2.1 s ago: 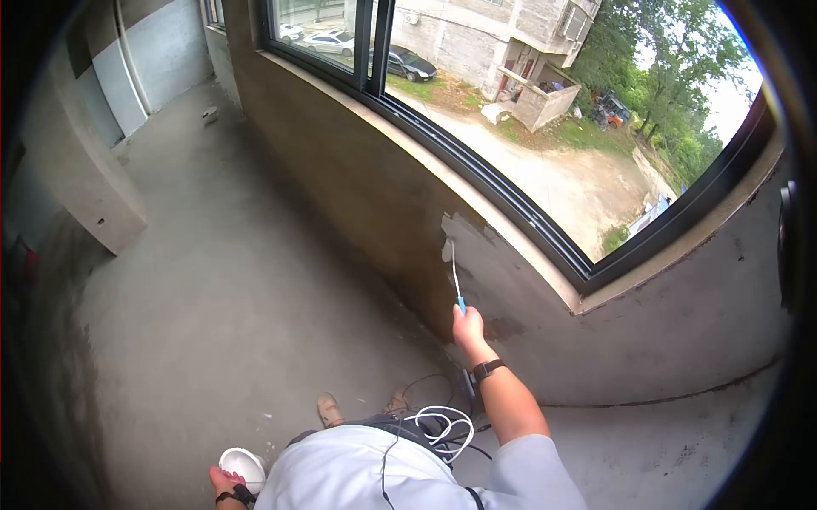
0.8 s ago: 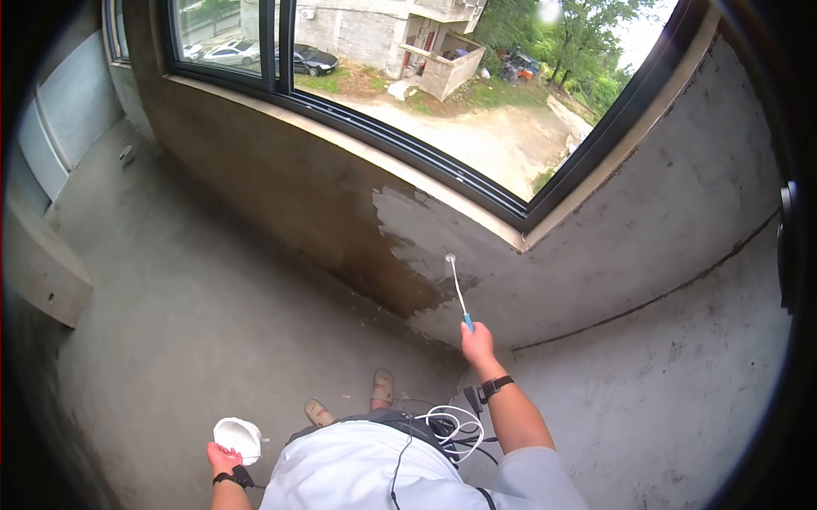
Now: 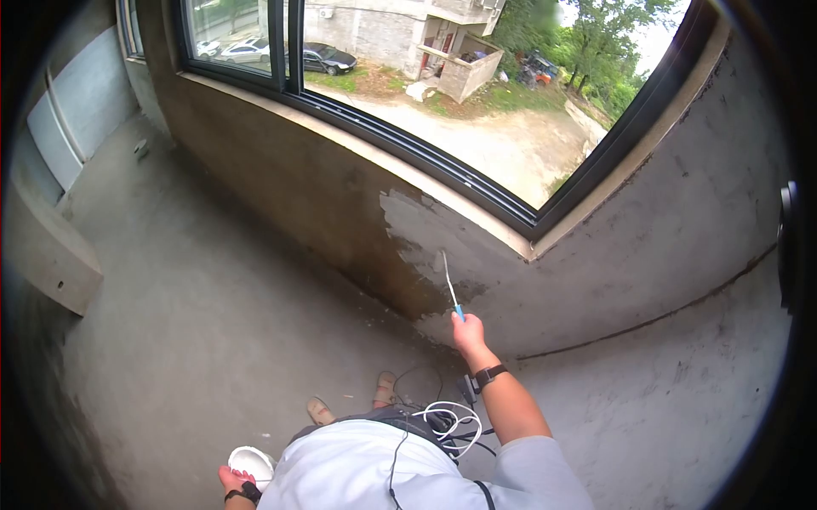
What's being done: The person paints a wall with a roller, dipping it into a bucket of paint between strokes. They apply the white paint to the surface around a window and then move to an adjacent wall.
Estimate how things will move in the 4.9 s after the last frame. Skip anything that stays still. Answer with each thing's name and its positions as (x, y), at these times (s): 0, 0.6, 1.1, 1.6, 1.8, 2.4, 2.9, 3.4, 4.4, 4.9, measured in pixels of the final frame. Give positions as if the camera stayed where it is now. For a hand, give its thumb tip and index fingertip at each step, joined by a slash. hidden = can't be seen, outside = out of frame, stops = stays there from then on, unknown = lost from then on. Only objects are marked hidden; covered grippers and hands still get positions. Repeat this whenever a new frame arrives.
small paint roller with blue handle: (451, 286) (458, 296) (458, 285) (489, 315) (485, 312) (434, 279) (412, 266) (452, 287) (302, 370) (335, 366)
small white paint bucket: (250, 467) (244, 443) (252, 457) (254, 447) (252, 436) (248, 449) (261, 487) (242, 454) (269, 368) (308, 361)
left hand: (228, 465)/(234, 471) (226, 445)/(230, 450) (231, 455)/(236, 460) (233, 446)/(238, 451) (231, 437)/(234, 442) (228, 451)/(232, 457) (237, 488)/(244, 492) (226, 450)/(231, 455) (263, 351)/(274, 362) (307, 351)/(315, 362)
right hand: (456, 313)/(458, 323) (465, 325)/(469, 333) (463, 316)/(466, 323) (492, 343)/(495, 348) (489, 340)/(493, 345) (444, 302)/(450, 309) (422, 289)/(431, 295) (459, 314)/(464, 323) (336, 381)/(347, 393) (346, 377)/(351, 386)

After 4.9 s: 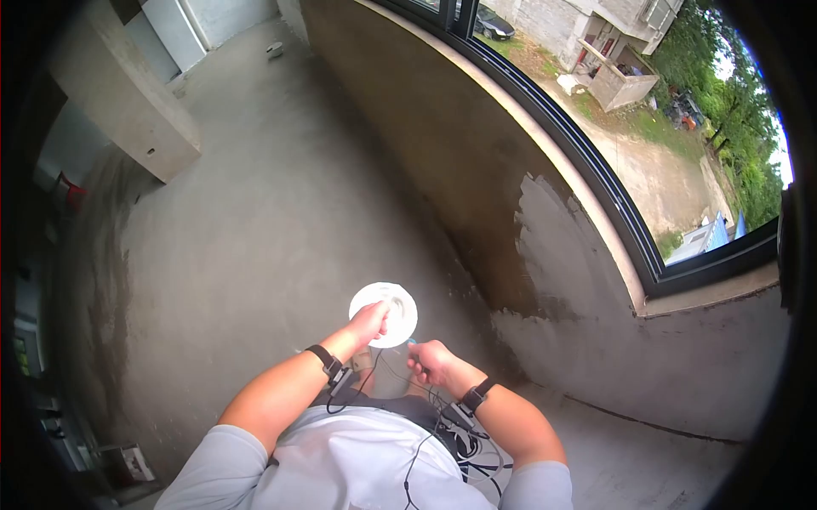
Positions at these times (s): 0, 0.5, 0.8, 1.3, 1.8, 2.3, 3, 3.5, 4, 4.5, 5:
small paint roller with blue handle: (407, 331) (433, 337) (442, 335) (495, 323) (592, 349) (597, 336) (556, 318) (548, 310) (580, 332) (611, 352) (577, 337)
small white paint bucket: (383, 315) (411, 312) (414, 308) (417, 295) (357, 288) (277, 326) (266, 380) (268, 378) (282, 359) (281, 340) (274, 366)
left hand: (387, 305)/(389, 319) (413, 301)/(415, 314) (421, 292)/(422, 305) (425, 272)/(424, 286) (356, 274)/(355, 279) (273, 315)/(276, 318) (248, 373)/(249, 379) (242, 373)/(244, 378) (264, 348)/(266, 354) (267, 332)/(267, 338) (255, 357)/(259, 362)
right hand: (413, 346)/(412, 358) (441, 353)/(439, 364) (455, 366)/(456, 378) (505, 373)/(503, 382) (589, 391)/(589, 396) (597, 371)/(601, 378) (561, 342)/(567, 345) (559, 332)/(561, 332) (583, 358)/(588, 366) (610, 386)/(615, 396) (579, 365)/(584, 370)

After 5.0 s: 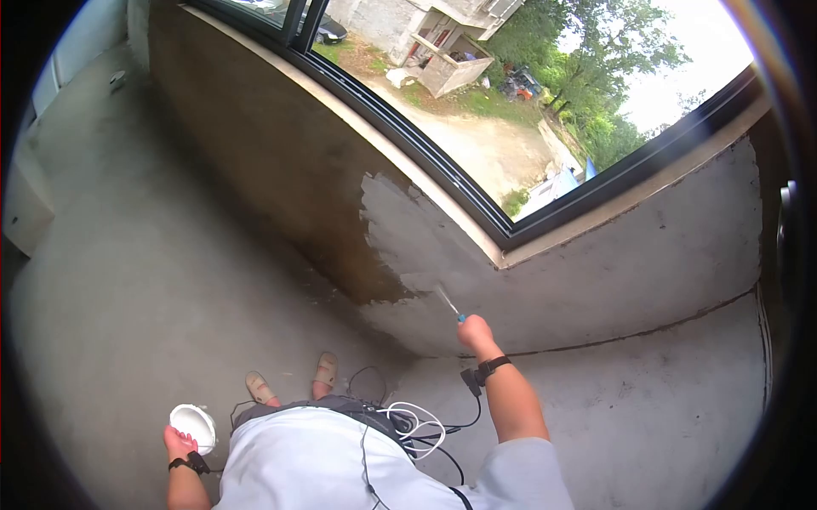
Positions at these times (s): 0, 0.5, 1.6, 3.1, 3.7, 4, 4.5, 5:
small paint roller with blue handle: (451, 303) (416, 300) (426, 310) (460, 312) (430, 312) (443, 309) (477, 311) (458, 293)
small white paint bucket: (193, 428) (199, 464) (198, 428) (193, 410) (193, 452) (188, 432) (184, 379) (184, 410)
left hand: (173, 426)/(179, 430) (177, 469)/(181, 475) (172, 436)/(177, 442) (173, 411)/(175, 416) (163, 451)/(169, 457) (161, 430)/(166, 436) (168, 380)/(169, 387) (166, 407)/(170, 414)
right hand: (462, 325)/(469, 328) (428, 322)/(428, 320) (423, 321)/(428, 326) (459, 324)/(461, 329) (428, 322)/(432, 325) (441, 321)/(445, 325) (477, 328)/(478, 335) (457, 308)/(460, 313)

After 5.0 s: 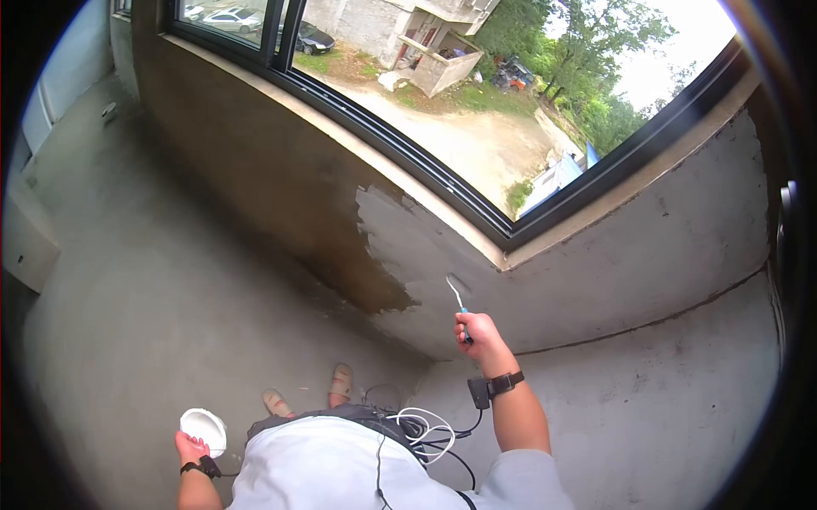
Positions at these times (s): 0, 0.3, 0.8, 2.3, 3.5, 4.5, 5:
small paint roller with blue handle: (460, 301) (428, 298) (410, 297) (432, 308) (461, 315) (443, 321) (422, 319)
small white paint bucket: (203, 432) (209, 466) (217, 479) (207, 457) (202, 427) (208, 462) (220, 506)
left hand: (185, 431)/(190, 437) (186, 466)/(193, 470) (193, 484)/(198, 488) (186, 460)/(190, 464) (183, 428)/(187, 434) (185, 464)/(191, 468) outside
right hand: (461, 316)/(463, 321) (430, 306)/(433, 309) (408, 305)/(411, 308) (433, 318)/(436, 321) (459, 331)/(461, 338) (443, 328)/(446, 332) (420, 327)/(422, 330)

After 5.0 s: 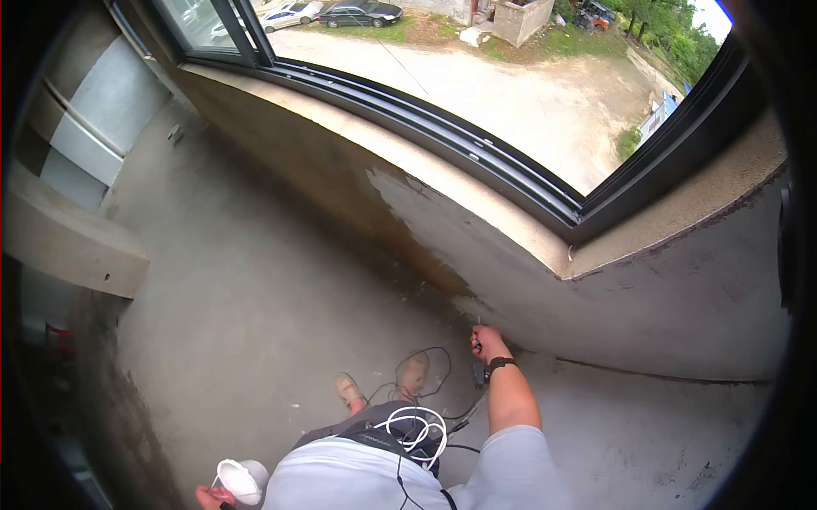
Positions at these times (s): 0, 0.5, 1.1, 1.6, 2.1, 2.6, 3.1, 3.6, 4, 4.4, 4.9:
small paint roller with blue handle: (479, 320) (480, 324) (493, 350) (468, 328) (458, 309) (459, 307) (480, 344) (503, 416) (477, 401) (444, 359) (425, 297)
small white paint bucket: (243, 481) (237, 454) (238, 397) (242, 420) (241, 476) (243, 476) (240, 421) (246, 410) (242, 427) (263, 459) (291, 482)
left hand: (205, 482)/(214, 486) (203, 455)/(211, 460) (220, 397)/(222, 402) (223, 422)/(226, 425) (211, 482)/(217, 488) (213, 477)/(219, 483) (227, 425)/(228, 427) (235, 409)/(237, 410) (237, 430)/(239, 429) (253, 459)/(257, 460) (273, 488)/(281, 486)
right hand: (476, 330)/(477, 333) (476, 332)/(478, 336) (487, 372)/(486, 380) (467, 342)/(468, 348) (459, 318)/(461, 320) (458, 320)/(460, 325) (479, 367)/(478, 377) (490, 434)/(489, 440) (467, 428)/(470, 430) (451, 388)/(460, 386) (432, 332)/(443, 334)

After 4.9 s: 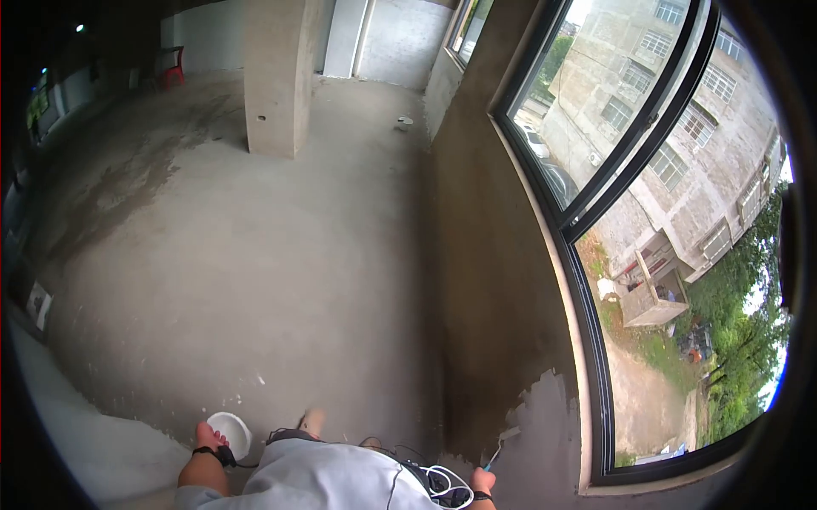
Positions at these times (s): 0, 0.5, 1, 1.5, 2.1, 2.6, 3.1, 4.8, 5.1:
small paint roller with blue handle: (499, 449) (507, 448) (509, 474) (508, 430) (506, 385) (508, 406) (509, 428) (516, 395) (514, 419)
small white paint bucket: (229, 436) (228, 424) (236, 387) (237, 410) (238, 466) (235, 435) (234, 405) (247, 412) (249, 405)
left hand: (208, 423)/(213, 426) (212, 410)/(215, 413) (224, 382)/(225, 385) (216, 398)/(217, 402) (218, 457)/(220, 459) unknown
right hand: (482, 469)/(482, 475) (486, 465)/(484, 470) (483, 485)/(480, 489) (487, 447)/(485, 455) (488, 399)/(483, 408) unknown

